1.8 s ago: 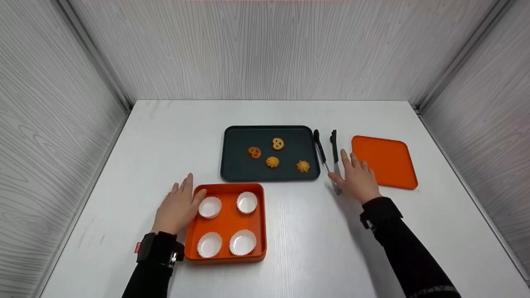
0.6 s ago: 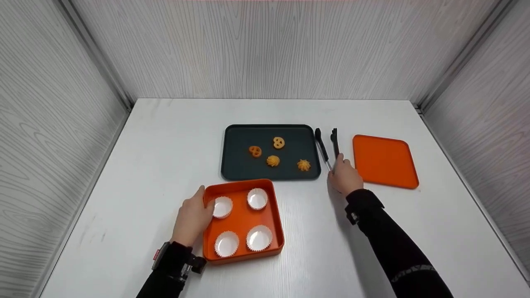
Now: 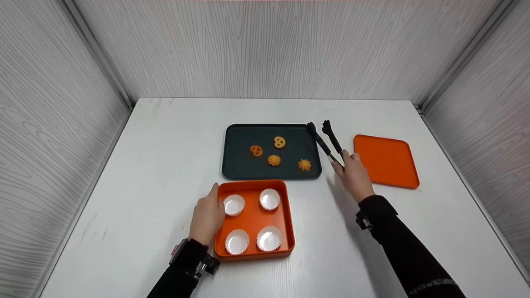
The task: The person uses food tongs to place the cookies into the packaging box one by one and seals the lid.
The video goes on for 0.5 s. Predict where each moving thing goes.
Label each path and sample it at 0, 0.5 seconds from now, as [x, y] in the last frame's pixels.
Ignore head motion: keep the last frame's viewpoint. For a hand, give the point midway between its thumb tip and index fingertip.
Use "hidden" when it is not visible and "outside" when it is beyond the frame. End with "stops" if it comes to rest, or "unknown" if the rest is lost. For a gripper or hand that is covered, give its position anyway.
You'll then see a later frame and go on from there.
orange box with paper cups: [254, 220] [269, 221]
black food tongs: [333, 151] [315, 162]
left hand: [217, 188] [232, 186]
right hand: [334, 154] [320, 167]

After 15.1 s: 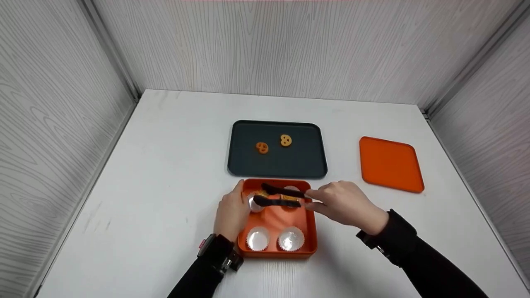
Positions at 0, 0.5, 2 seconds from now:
black food tongs: [295, 199] [290, 198] [313, 177]
right hand: [308, 204] [301, 202] [319, 181]

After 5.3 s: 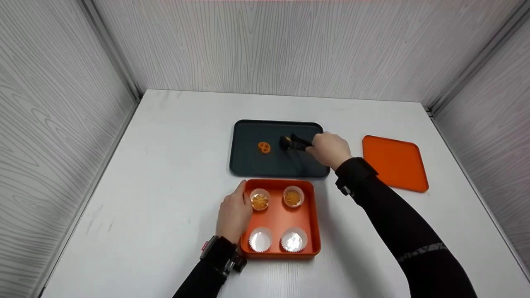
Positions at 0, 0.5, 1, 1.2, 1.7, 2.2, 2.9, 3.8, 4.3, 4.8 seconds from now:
black food tongs: [303, 145] [312, 151] [318, 157] [321, 161] [324, 171] [328, 183] [331, 207] [334, 233] [331, 236] [327, 232]
light pretzel-shaped cookie: [287, 139] [291, 144] [289, 148] [289, 150] [288, 158] [289, 171] [290, 194] [295, 232] [294, 236] [293, 231]
right hand: [309, 149] [319, 157] [330, 168] [333, 171] [336, 181] [340, 193] [346, 215] [352, 237] [347, 239] [340, 235]

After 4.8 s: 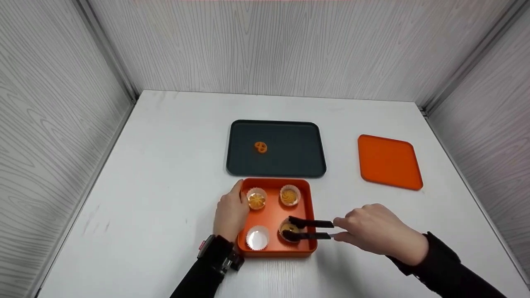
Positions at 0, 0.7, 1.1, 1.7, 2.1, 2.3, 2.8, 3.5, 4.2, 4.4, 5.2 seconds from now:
black food tongs: [323, 230] [321, 224] [326, 217] [329, 192] [324, 179] [319, 177] [306, 168] [292, 157] [283, 154] [282, 153] [276, 147]
right hand: [336, 233] [335, 227] [341, 223] [341, 200] [335, 189] [331, 186] [315, 177] [301, 164] [289, 158] [287, 157] [282, 149]

